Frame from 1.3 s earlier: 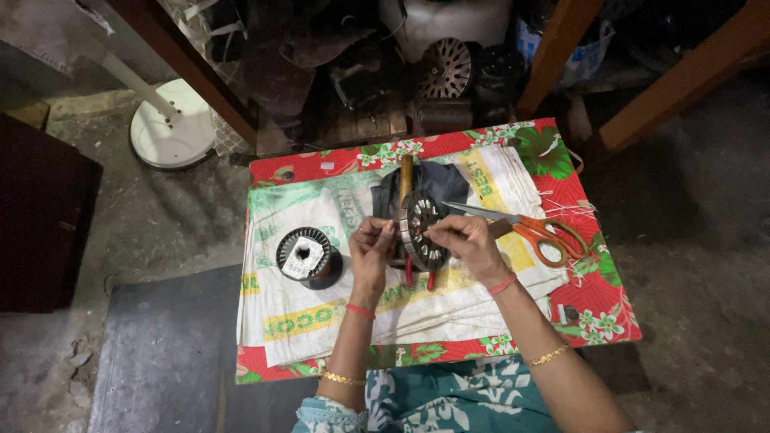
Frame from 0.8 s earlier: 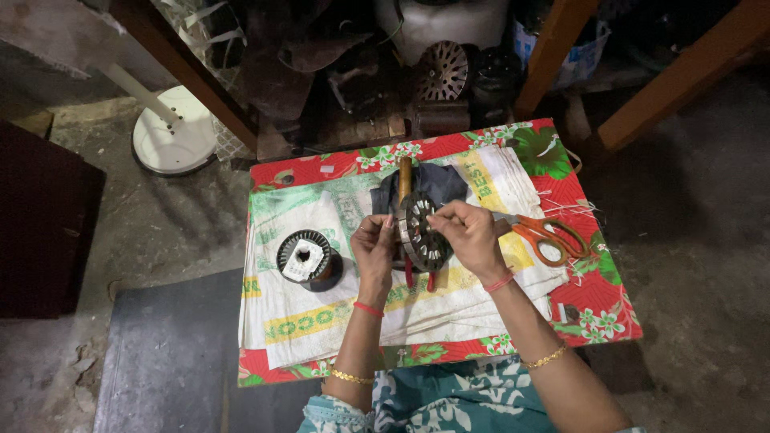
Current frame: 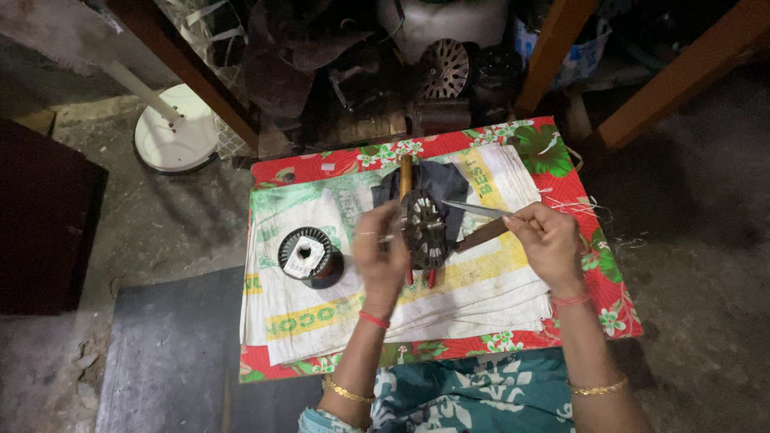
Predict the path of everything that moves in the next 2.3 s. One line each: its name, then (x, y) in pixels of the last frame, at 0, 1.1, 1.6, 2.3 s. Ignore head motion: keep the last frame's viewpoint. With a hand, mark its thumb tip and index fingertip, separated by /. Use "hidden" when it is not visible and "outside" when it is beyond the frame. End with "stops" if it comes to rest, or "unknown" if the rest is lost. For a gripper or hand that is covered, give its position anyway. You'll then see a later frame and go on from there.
thin winding wire: (491, 216) (404, 234) (422, 220) (503, 218)
left hand: (395, 224)/(394, 209) (382, 229)/(387, 230) (388, 218)/(391, 223) (378, 225)/(373, 220)
right hand: (509, 220)/(511, 226) (422, 239)/(424, 236) (437, 222)/(438, 223) (522, 219)/(523, 218)

